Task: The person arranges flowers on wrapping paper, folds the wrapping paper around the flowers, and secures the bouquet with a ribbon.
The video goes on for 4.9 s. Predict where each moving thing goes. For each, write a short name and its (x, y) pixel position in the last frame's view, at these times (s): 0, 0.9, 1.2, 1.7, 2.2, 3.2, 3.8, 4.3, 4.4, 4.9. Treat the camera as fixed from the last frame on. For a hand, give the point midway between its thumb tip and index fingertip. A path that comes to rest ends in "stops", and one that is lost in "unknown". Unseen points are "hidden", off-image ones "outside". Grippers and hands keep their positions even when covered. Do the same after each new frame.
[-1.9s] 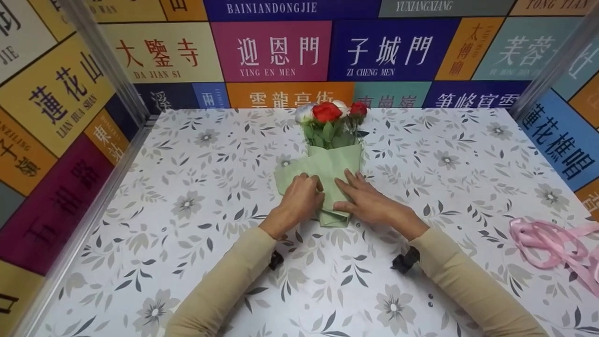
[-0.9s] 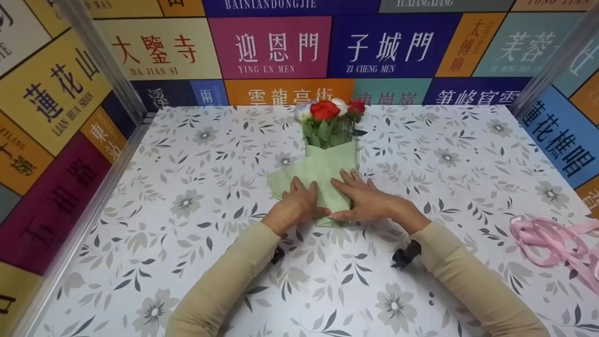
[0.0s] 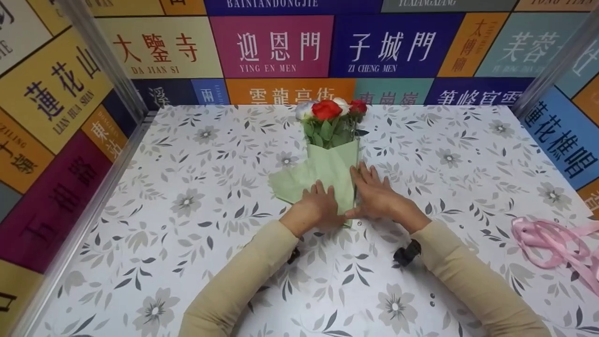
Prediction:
right hand: (354, 185) (359, 180) (360, 173) (367, 157) (371, 144) (380, 137) (379, 135) unknown

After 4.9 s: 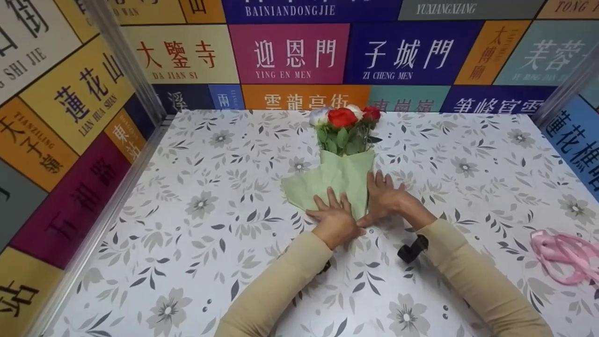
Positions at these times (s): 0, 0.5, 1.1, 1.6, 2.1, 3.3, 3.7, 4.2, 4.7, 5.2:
rose bouquet in green wrapping paper: (344, 169) (345, 169) (345, 169) (345, 169) (345, 169) (344, 168) (344, 169) (333, 169) (315, 167) (316, 167)
right hand: (371, 191) (376, 173) (387, 151) (393, 143) stops

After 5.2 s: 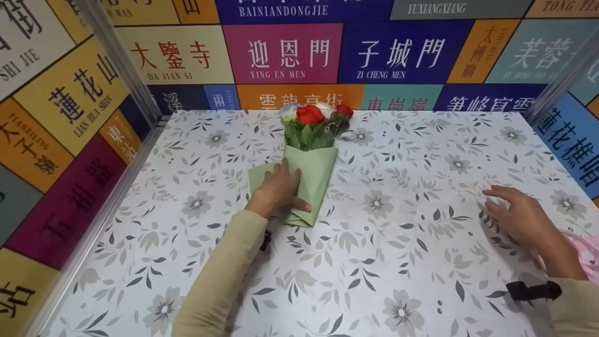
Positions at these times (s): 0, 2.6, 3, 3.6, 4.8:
rose bouquet in green wrapping paper: (310, 165) (197, 155) stops
pink satin ribbon: (585, 253) hidden hidden (493, 234) (387, 224)
left hand: (311, 184) (219, 168) (221, 165) (259, 167) (379, 206)

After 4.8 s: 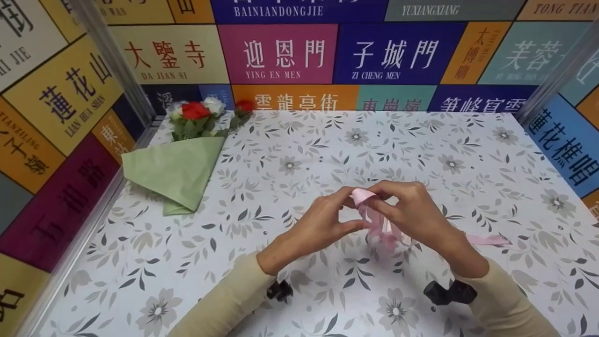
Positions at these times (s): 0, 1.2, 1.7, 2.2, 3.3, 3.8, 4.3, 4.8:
pink satin ribbon: (382, 221) (366, 235) (342, 227) (362, 204) (303, 216) (303, 223) (304, 232) (306, 232)
left hand: (374, 206) (291, 154) (343, 174) (306, 180) (120, 203) (110, 218) (101, 222) (112, 220)
right hand: (370, 196) (428, 157) (348, 181) (396, 180) (496, 214) (509, 223) (528, 229) (539, 225)

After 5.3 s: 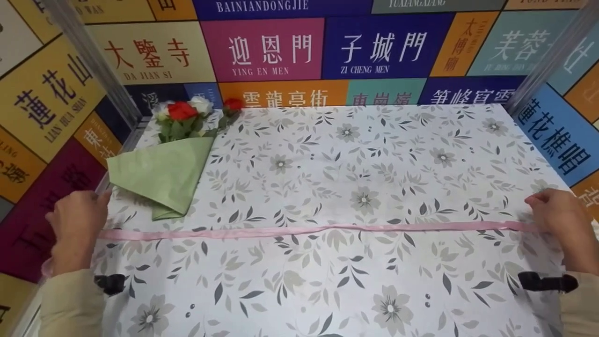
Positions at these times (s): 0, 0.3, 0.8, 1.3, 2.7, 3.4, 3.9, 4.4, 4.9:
rose bouquet in green wrapping paper: (179, 158) (179, 158) (179, 158) (179, 158) (181, 159) (194, 162) (220, 160) (249, 152) (275, 131)
left hand: (114, 199) (126, 179) (150, 170) (174, 173) (176, 192) (191, 199) (225, 193) (255, 186) (271, 159)

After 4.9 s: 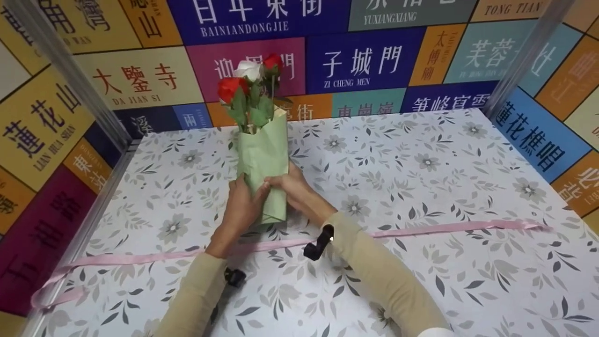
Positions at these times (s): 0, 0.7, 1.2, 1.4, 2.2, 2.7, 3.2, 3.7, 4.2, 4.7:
rose bouquet in green wrapping paper: (263, 146) (289, 134) (305, 133) (310, 137) (332, 157) (334, 170) (334, 193) (330, 199) (329, 203) (332, 204)
left hand: (261, 174) (285, 161) (300, 155) (305, 155) (317, 154) (321, 160) (322, 180) (311, 184) (318, 193) (321, 204)
right hand: (273, 166) (299, 162) (316, 160) (322, 166) (341, 170) (349, 173) (348, 192) (343, 199) (342, 201) (352, 190)

